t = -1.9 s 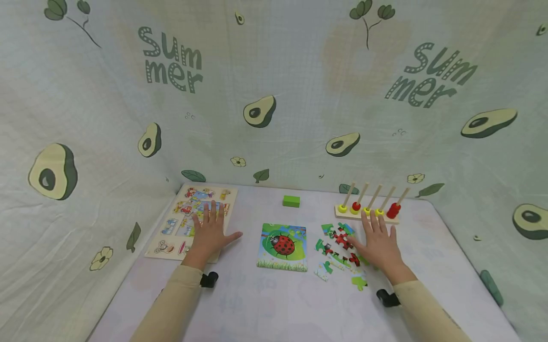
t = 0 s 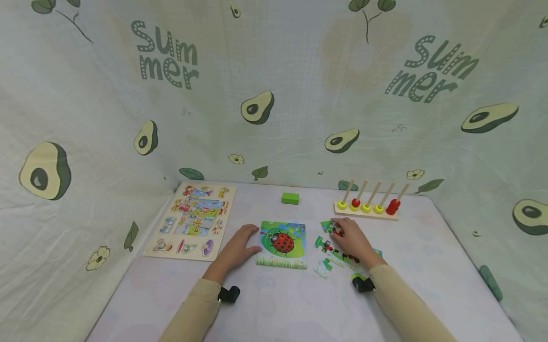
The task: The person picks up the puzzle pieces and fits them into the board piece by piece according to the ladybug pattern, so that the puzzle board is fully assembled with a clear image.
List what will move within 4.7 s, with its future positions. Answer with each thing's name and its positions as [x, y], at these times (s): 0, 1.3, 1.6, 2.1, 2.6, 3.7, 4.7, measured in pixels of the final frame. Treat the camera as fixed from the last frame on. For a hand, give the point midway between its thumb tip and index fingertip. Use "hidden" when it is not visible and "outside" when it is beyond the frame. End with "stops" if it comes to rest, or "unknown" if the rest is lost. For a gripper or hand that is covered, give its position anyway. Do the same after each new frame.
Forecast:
green corner puzzle piece: [327, 226] [329, 226] [330, 226] [321, 226] [299, 231] [272, 228] [270, 227]
right hand: [334, 230] [333, 227] [334, 227] [325, 228] [301, 234] [273, 231] [272, 232]

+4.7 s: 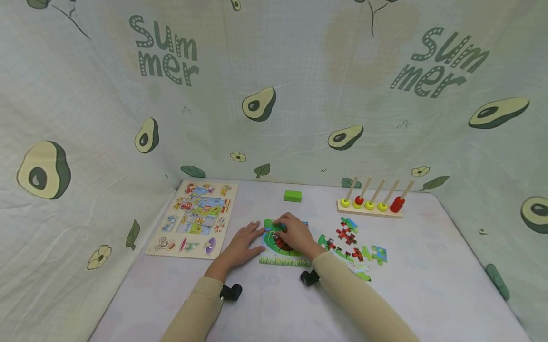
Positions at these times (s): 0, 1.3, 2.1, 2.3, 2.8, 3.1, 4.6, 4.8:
right hand: [274, 231] [284, 231] [319, 230] [330, 229] [350, 228] [354, 227] [353, 222] [350, 222]

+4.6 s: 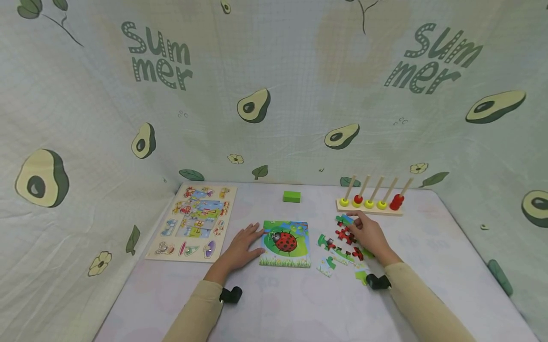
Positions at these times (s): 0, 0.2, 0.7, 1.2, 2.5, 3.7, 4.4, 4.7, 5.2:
blue and green edge puzzle piece: [346, 220] [343, 220] [327, 224] [312, 227] [285, 227] stops
right hand: [352, 221] [349, 221] [334, 226] [319, 229] [289, 230] stops

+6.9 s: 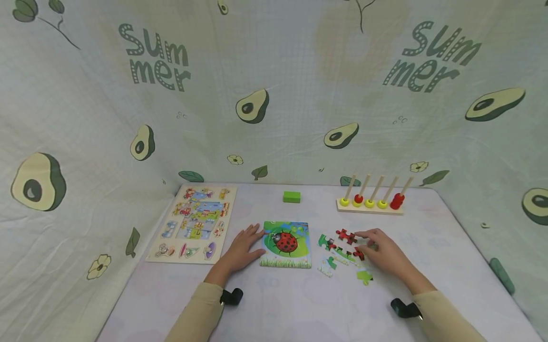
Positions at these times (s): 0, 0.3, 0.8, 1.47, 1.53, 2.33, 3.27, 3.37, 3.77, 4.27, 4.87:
blue corner puzzle piece: [381, 251] [381, 251] [382, 251] [382, 250] [382, 249] [364, 241] [325, 234] [323, 234] [311, 233] [301, 230] [300, 229]
right hand: [361, 245] [375, 249] [385, 254] [386, 253] [387, 253] [371, 243] [330, 236] [327, 235] [315, 235] [305, 234] [300, 232]

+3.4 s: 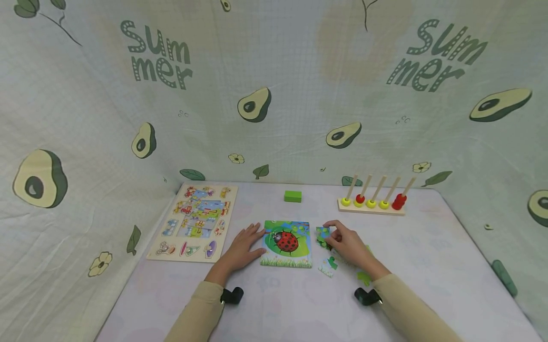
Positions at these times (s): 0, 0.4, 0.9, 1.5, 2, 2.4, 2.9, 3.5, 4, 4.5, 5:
blue corner puzzle piece: [324, 234] [312, 233] [302, 230] stops
right hand: [328, 235] [316, 235] [306, 233] [301, 232] [300, 234] [298, 235] [299, 234] [312, 233] [332, 238] [332, 244] [330, 245]

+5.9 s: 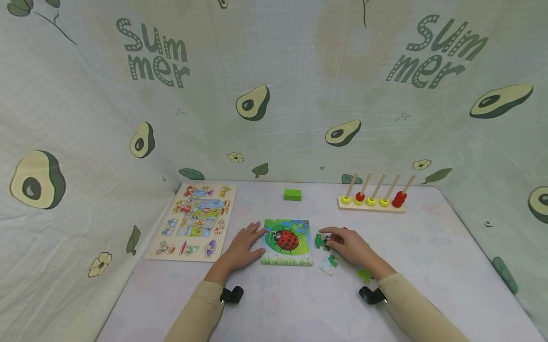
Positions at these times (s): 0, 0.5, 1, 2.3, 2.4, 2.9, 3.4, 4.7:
green puzzle piece with ladybug head: [323, 241] [313, 240] [294, 239] [274, 239] stops
right hand: [326, 241] [317, 242] [298, 241] [275, 241] [274, 243] [272, 245] [272, 245] [289, 239]

